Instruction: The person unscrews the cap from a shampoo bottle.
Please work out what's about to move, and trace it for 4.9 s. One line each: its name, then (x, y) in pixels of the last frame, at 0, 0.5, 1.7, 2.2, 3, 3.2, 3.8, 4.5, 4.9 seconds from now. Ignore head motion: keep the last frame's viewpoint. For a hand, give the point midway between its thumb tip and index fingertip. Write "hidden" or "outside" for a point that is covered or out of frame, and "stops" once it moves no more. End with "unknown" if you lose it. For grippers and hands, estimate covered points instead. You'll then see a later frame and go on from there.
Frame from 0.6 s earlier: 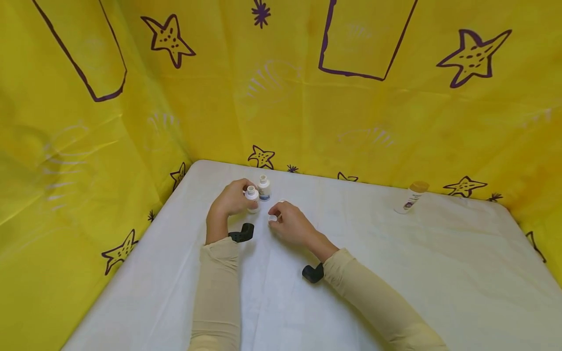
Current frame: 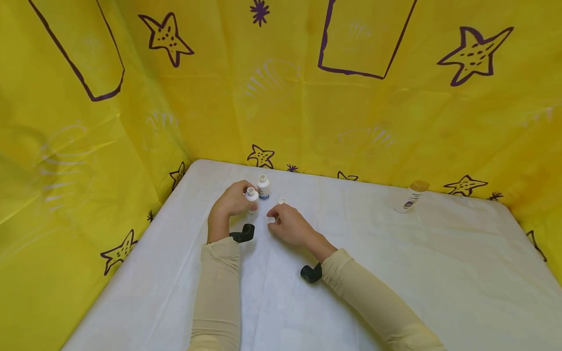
white shampoo bottle with dark label: (411, 201) (411, 201) (411, 201) (411, 201) (411, 201) (411, 201) (410, 198) (409, 195) (398, 191)
yellow bottle cap: (419, 186) (419, 186) (419, 186) (419, 186) (419, 186) (419, 186) (419, 187) (418, 182) (407, 178)
left hand: (251, 201) (249, 196) (322, 161) (371, 169) (408, 185) (414, 189) (417, 200) (419, 200) (405, 199)
right hand: (265, 222) (263, 223) (373, 189) (416, 179) (429, 179) (426, 178) (415, 188) (416, 181) (403, 178)

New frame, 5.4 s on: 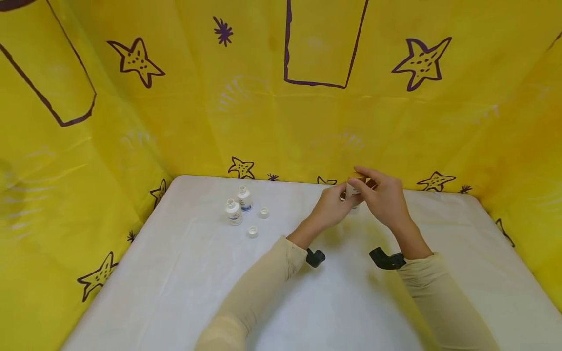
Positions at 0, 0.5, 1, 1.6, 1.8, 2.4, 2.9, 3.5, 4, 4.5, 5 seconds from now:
white shampoo bottle with dark label: (350, 194) (332, 198) (331, 200) (329, 204) (330, 206) (329, 204) (328, 204) (328, 206) (333, 208) (332, 206) (335, 211)
yellow bottle cap: (357, 178) (343, 180) (343, 184) (342, 189) (343, 192) (340, 193) (339, 193) (336, 197) (343, 196) (339, 199) (347, 200)
left hand: (361, 197) (343, 198) (342, 202) (340, 208) (340, 211) (333, 219) (333, 216) (335, 215) (335, 221) (328, 219) (340, 223)
right hand: (351, 175) (334, 176) (336, 180) (332, 188) (333, 192) (332, 193) (336, 196) (332, 198) (339, 197) stops

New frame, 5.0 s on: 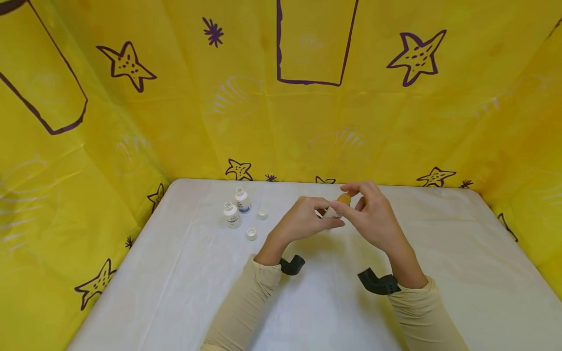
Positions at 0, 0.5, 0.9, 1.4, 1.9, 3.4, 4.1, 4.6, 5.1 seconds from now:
white shampoo bottle with dark label: (332, 212) (329, 207) (331, 209) (333, 210) (337, 213) (333, 211) (332, 213) (327, 208) (308, 184)
left hand: (337, 224) (333, 221) (335, 222) (334, 224) (336, 227) (333, 225) (334, 227) (331, 217) (313, 187)

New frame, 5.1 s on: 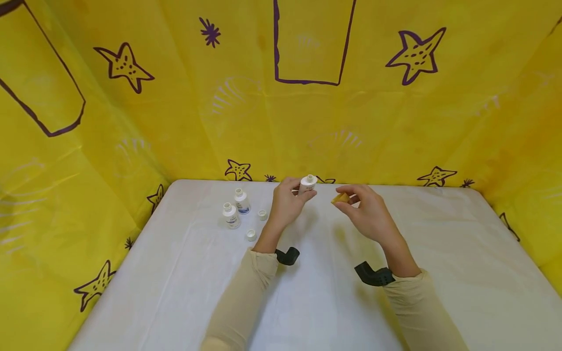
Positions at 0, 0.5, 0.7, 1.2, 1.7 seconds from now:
yellow bottle cap: (341, 198) (333, 191) (333, 191) (333, 197) (330, 203)

